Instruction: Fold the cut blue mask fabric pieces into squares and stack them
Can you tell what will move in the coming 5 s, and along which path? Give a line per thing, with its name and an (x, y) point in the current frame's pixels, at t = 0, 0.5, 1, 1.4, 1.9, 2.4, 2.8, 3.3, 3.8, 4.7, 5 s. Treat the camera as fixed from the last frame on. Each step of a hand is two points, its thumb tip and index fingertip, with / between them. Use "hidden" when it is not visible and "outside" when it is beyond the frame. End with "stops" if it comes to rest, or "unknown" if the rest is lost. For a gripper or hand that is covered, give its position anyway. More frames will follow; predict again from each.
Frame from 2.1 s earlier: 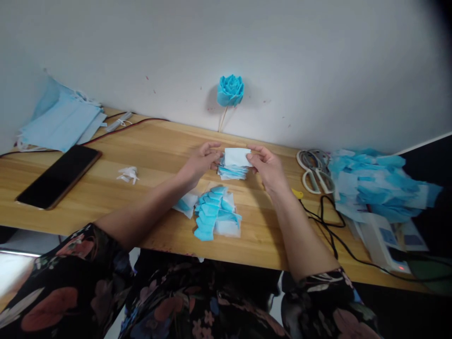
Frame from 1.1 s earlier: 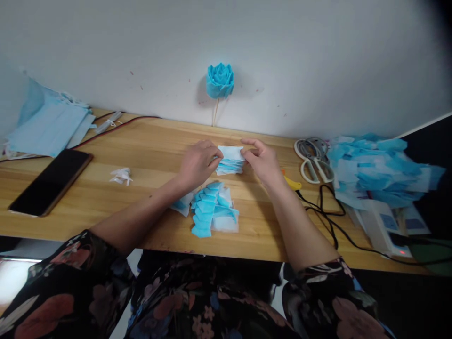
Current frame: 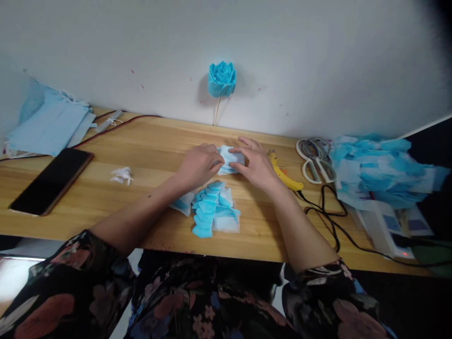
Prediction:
blue and white mask fabric piece: (182, 203) (182, 203) (182, 203) (182, 203) (182, 203) (175, 202) (221, 169) (241, 161) (266, 146) (235, 159) (234, 160)
loose blue mask fabric piece: hidden hidden hidden hidden hidden hidden (201, 181) (225, 161) (227, 198) (203, 210) (203, 210)
left hand: (221, 162)/(221, 167) (220, 159)/(227, 160) (217, 160)/(225, 162) (213, 148)/(221, 151) (215, 141)/(219, 142) (224, 150)/(223, 158) (211, 128)/(232, 132) (236, 181)/(241, 144) (229, 208)/(249, 183) (236, 163)/(235, 143) (238, 165)/(236, 144)
right hand: (230, 162)/(228, 152) (230, 167)/(228, 151) (239, 150)/(236, 142) (228, 172)/(228, 178) (207, 188)/(203, 192) (182, 197)/(185, 203) (225, 170)/(232, 173) (246, 164)/(246, 169) (275, 147)/(274, 153) (244, 164)/(243, 166) (240, 163)/(240, 171)

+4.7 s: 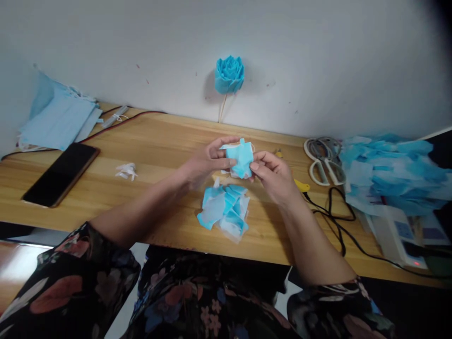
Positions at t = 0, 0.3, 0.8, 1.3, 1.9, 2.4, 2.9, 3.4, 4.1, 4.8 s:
blue and white mask fabric piece: (239, 159) (238, 160) (252, 148) (248, 150) (245, 152) (244, 152) (241, 155) (235, 164) (239, 160) (240, 159)
left hand: (240, 163)/(240, 142) (242, 165)/(241, 143) (238, 158)/(236, 166) (240, 160)/(239, 155) (244, 159)/(233, 169) (237, 162)/(225, 169) (240, 166)/(226, 174) (239, 162)/(241, 152) (162, 109)/(156, 114) (115, 159)/(123, 165)
right hand: (249, 164)/(247, 166) (244, 163)/(244, 171) (257, 154)/(254, 162) (251, 157)/(249, 164) (249, 157)/(248, 164) (249, 156)/(251, 164) (250, 155)/(248, 158) (242, 167)/(238, 172) (246, 163)/(244, 168) (246, 160)/(245, 163)

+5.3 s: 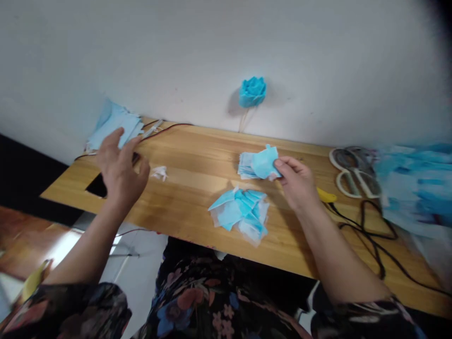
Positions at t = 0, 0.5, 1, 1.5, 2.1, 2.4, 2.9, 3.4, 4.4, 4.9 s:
blue and white mask fabric piece: (265, 162) (264, 162) (254, 159) (267, 160) (269, 158) (265, 157) (265, 155) (262, 160) (267, 163) (268, 163)
left hand: (151, 160)/(148, 137) (276, 187)/(277, 146) (254, 162)/(249, 142) (259, 170)/(251, 143) (264, 177)/(260, 177) (260, 170)/(255, 179) (259, 165)/(253, 176) (247, 145)/(247, 148) (251, 157)/(253, 157) (259, 168)/(257, 165)
right hand: (274, 160)/(274, 165) (284, 157)/(271, 158) (282, 159)/(283, 143) (279, 158)/(280, 161) (282, 156)/(284, 160) (277, 160)/(277, 156) (274, 163)/(280, 147) (272, 165)/(280, 147) (280, 159)/(277, 164) (281, 160)/(276, 164)

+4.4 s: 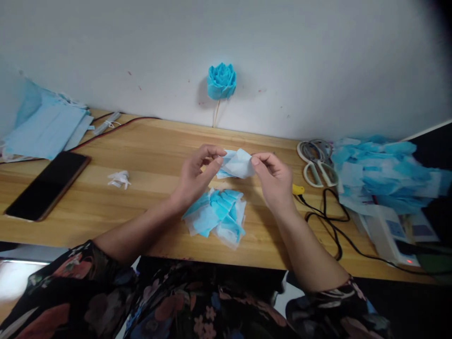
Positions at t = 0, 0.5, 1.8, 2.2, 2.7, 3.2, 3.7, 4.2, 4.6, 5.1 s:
blue and white mask fabric piece: (239, 163) (240, 163) (249, 166) (249, 167) (245, 168) (236, 172) (235, 168) (237, 173) (244, 163) (244, 160)
left hand: (222, 158)/(224, 157) (231, 169)/(229, 166) (221, 153)/(225, 141) (234, 178)/(236, 148) (230, 167)/(232, 153) (228, 164)/(234, 154) (228, 166)/(226, 144) (231, 172)/(233, 149) (226, 159)/(227, 145) (166, 133)/(167, 117)
right hand: (252, 158)/(249, 163) (252, 159)/(248, 163) (251, 159)/(247, 169) (248, 161)/(244, 169) (245, 164)/(243, 170) (243, 165)/(241, 169) (254, 156)/(242, 148) (243, 164)/(241, 165) (256, 156)/(255, 158) (250, 158)/(254, 150)

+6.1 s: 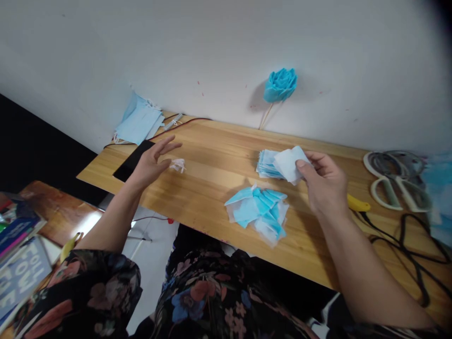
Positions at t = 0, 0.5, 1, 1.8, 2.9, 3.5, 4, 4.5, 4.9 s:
blue and white mask fabric piece: (291, 164) (291, 164) (284, 165) (285, 153) (268, 170) (271, 163) (273, 164) (288, 159) (293, 156)
left hand: (175, 160)/(175, 137) (175, 155)/(175, 150) (272, 173)/(276, 148) (278, 153)/(267, 157) (277, 156)/(276, 151) (277, 153)/(266, 160) (282, 152)/(271, 159) (278, 157)/(283, 160) (275, 159)/(284, 165)
right hand: (296, 161)/(300, 155) (296, 161)/(299, 154) (291, 163)/(291, 155) (292, 161)/(288, 165) (281, 172)/(276, 176) (291, 167)/(285, 169) (280, 171)/(278, 161) (300, 167)/(293, 165) (311, 166)/(301, 163)

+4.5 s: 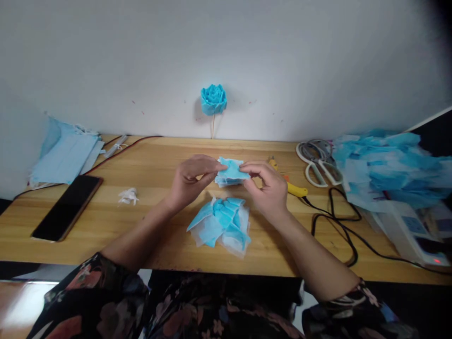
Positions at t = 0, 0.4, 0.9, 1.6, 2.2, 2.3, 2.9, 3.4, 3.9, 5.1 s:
blue and white mask fabric piece: (232, 170) (235, 167) (231, 171) (224, 186) (249, 161) (247, 159) (229, 168) stops
left hand: (222, 172)/(228, 173) (220, 174)/(228, 178) (217, 171)/(224, 172) (224, 175)/(225, 177) (212, 161)/(213, 150) (209, 163)/(210, 150) (206, 164)/(209, 155) (207, 165)/(214, 158) (218, 177)/(227, 175) (214, 169)/(222, 165)
right hand: (245, 174)/(239, 174) (253, 172)/(243, 172) (245, 174)/(239, 173) (234, 181)/(232, 167) (267, 155)/(266, 157) (264, 153)/(264, 155) (235, 158)/(237, 160) (242, 156)/(240, 148) (234, 174)/(231, 165) (230, 186)/(222, 183)

